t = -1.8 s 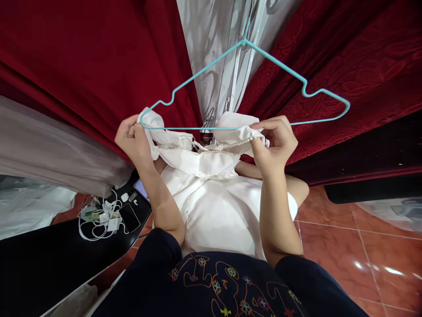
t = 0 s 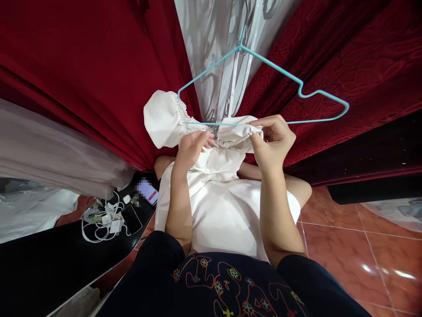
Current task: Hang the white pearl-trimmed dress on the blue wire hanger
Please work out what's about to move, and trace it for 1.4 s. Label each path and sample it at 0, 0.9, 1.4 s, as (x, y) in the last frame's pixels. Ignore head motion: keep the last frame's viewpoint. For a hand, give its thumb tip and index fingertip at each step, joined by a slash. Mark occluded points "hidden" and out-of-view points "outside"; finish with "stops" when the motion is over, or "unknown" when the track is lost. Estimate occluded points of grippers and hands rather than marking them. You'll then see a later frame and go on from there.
left hand: (208, 127)/(210, 135) (197, 120)/(202, 129) (198, 122)/(202, 129)
right hand: (247, 128)/(249, 129) (343, 104)/(367, 111) (288, 100)/(301, 97)

